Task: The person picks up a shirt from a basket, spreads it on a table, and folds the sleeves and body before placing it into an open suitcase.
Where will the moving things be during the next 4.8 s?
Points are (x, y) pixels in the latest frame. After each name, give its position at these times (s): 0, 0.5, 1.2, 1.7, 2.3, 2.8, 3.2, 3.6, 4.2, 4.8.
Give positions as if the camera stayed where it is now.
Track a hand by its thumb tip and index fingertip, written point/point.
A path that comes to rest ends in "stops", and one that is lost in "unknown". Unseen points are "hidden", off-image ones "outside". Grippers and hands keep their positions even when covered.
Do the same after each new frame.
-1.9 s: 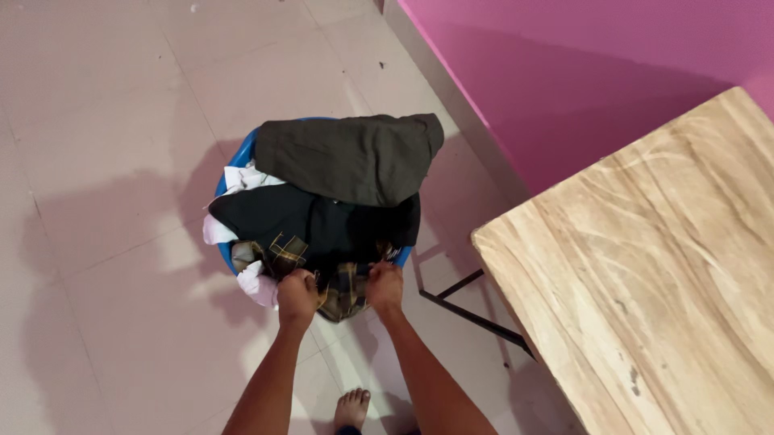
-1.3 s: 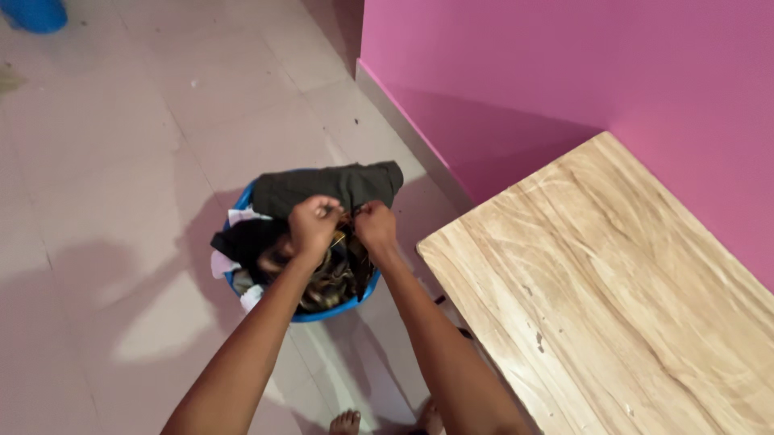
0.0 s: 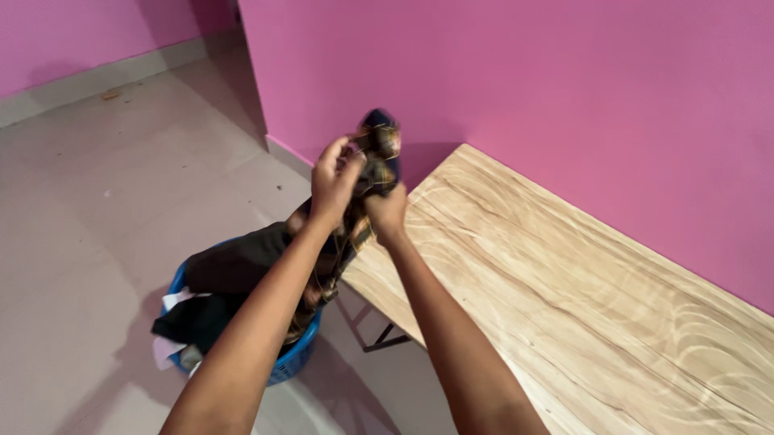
navy and yellow plaid shirt: (348, 224) (402, 223) (394, 234) (375, 220) (361, 193) (490, 193) (570, 279) (581, 286) (591, 273) (574, 260)
left hand: (353, 151)/(356, 142) (378, 237)/(374, 214) (380, 236)/(375, 225) (371, 219)/(364, 200) (301, 196)/(297, 184) (455, 175)/(462, 165) (591, 222)/(585, 227) (553, 249)/(551, 250) (552, 277)/(558, 237) (567, 221)/(564, 220)
right hand: (367, 192)/(367, 174) (482, 198)/(489, 193) (429, 232)/(454, 206) (392, 220)/(388, 196) (398, 207)/(403, 184) (544, 222)/(566, 203) (674, 290)/(695, 284) (644, 305)/(659, 301) (587, 264)/(588, 265) (596, 272)/(596, 258)

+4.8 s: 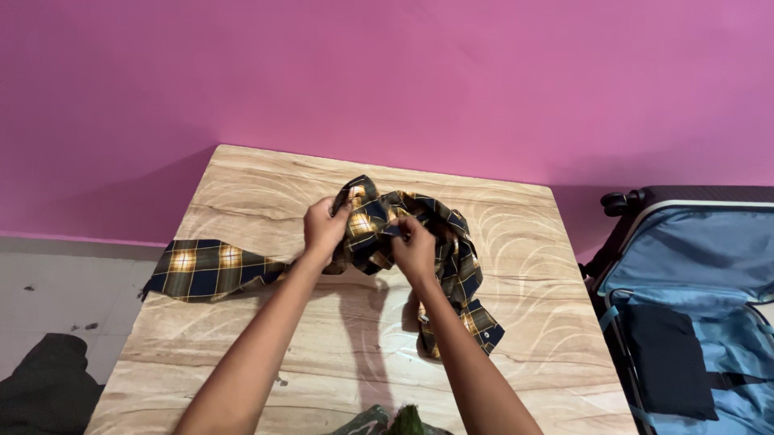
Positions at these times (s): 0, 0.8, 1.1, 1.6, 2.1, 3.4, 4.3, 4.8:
navy and yellow plaid shirt: (375, 239) (373, 243) (367, 246) (377, 257) (365, 250) (365, 250) (347, 227) (368, 242)
left hand: (350, 205)/(349, 205) (355, 210)/(364, 217) (337, 205)/(348, 212) (361, 214)/(353, 211) (354, 221)/(363, 221) (359, 212)/(354, 202) (278, 163)/(263, 160) (373, 213)/(368, 194)
right hand: (396, 241)/(391, 227) (387, 221)/(395, 209) (388, 254)/(401, 231) (402, 216)/(407, 210) (394, 222)/(392, 206) (400, 222)/(392, 224) (471, 213)/(470, 208) (413, 193)/(398, 194)

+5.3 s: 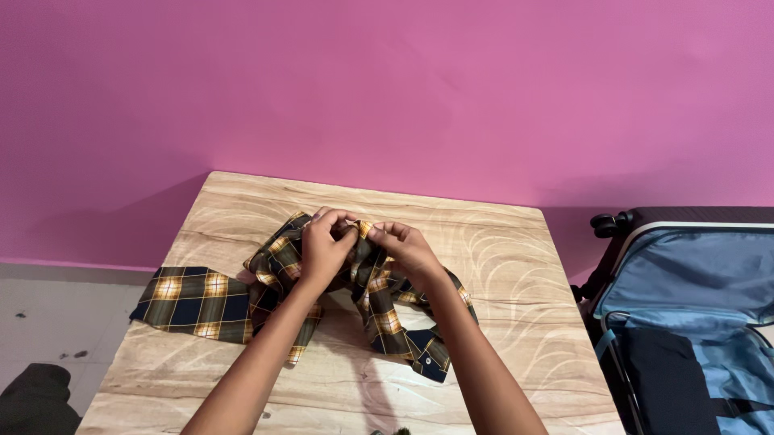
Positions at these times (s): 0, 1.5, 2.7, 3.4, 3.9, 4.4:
navy and yellow plaid shirt: (357, 272) (353, 273) (342, 264) (343, 259) (338, 270) (329, 276)
left hand: (352, 228)/(354, 217) (356, 242)/(349, 223) (312, 226)/(304, 212) (311, 241)/(309, 216) (251, 254)/(261, 235) (274, 277)/(276, 252)
right hand: (376, 235)/(375, 235) (374, 240)/(371, 237) (440, 242)/(440, 230) (444, 244)/(440, 231) (425, 252)/(448, 229) (469, 243)/(462, 229)

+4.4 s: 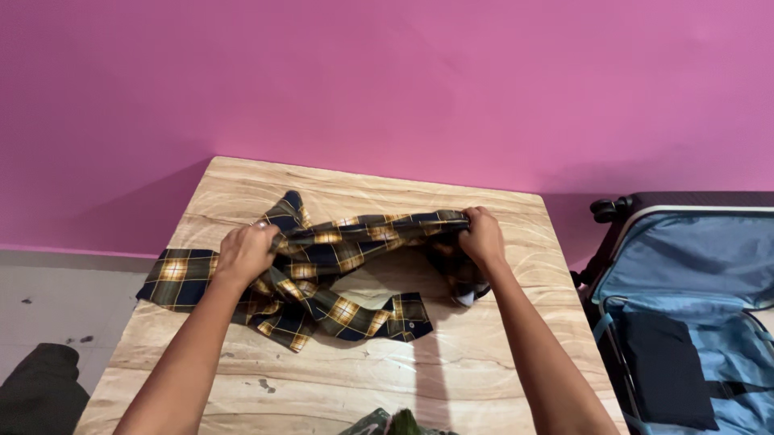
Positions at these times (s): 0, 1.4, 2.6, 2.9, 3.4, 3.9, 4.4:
navy and yellow plaid shirt: (329, 260) (349, 265) (350, 234) stops
left hand: (274, 260)/(275, 235) (272, 209)/(272, 203) (273, 285)/(287, 253) (235, 267)/(237, 266) (298, 242)/(305, 241) (300, 267)/(293, 273) (302, 242)/(297, 233)
right hand: (467, 227)/(461, 213) (466, 235)/(477, 241) (411, 317)/(413, 272) (419, 315)/(422, 279) (335, 298)/(345, 254) (320, 293)/(318, 291) (314, 283)/(325, 254)

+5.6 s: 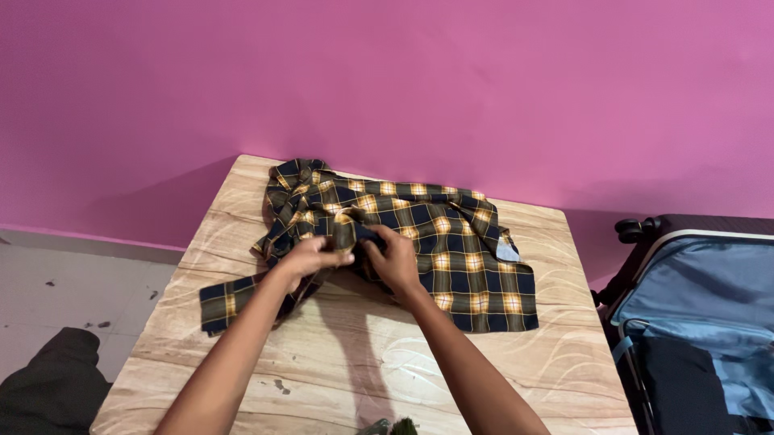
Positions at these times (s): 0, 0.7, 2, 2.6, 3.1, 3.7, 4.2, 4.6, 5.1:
navy and yellow plaid shirt: (387, 236) (394, 234) (396, 248) (388, 245) (375, 262) (365, 274) (359, 279) (343, 288) (347, 293)
left hand: (349, 261)/(341, 253) (337, 231)/(317, 214) (385, 237)/(358, 202) (323, 276)/(316, 224) (306, 322)/(299, 316) (329, 298)/(323, 270) (293, 297)/(284, 265) (303, 299)/(311, 259) (322, 290)/(314, 256)
right hand: (365, 242)/(367, 227) (363, 242)/(361, 236) (412, 199)/(403, 190) (421, 308)/(434, 286) (423, 324)/(427, 326) (421, 315)/(443, 281) (418, 309)/(439, 300) (422, 291)/(434, 282) (455, 283)/(483, 275)

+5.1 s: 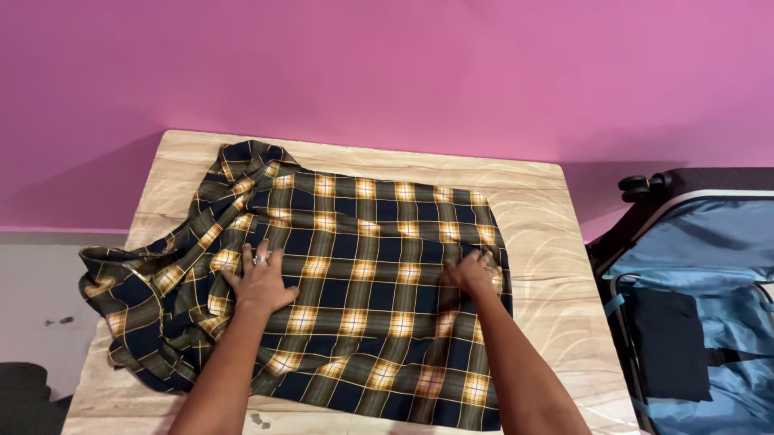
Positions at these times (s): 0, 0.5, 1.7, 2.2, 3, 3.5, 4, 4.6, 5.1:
navy and yellow plaid shirt: (327, 288) (326, 291) (328, 261) (327, 245) (331, 243) (329, 239) (325, 234) (321, 228) (318, 212)
left hand: (295, 293)/(279, 251) (246, 240)/(209, 217) (305, 199)/(281, 172) (304, 181)/(277, 161) (309, 193)/(291, 167) (304, 206)/(284, 183) (304, 222)/(288, 189) (295, 201)/(284, 184) (238, 273)/(233, 257)
right hand: (449, 257)/(479, 243) (412, 252)/(432, 228) (412, 219)/(439, 192) (413, 195)/(433, 168) (422, 199)/(445, 180) (422, 221)/(446, 202) (426, 226)/(448, 201) (423, 209)/(441, 190) (405, 247)/(422, 235)

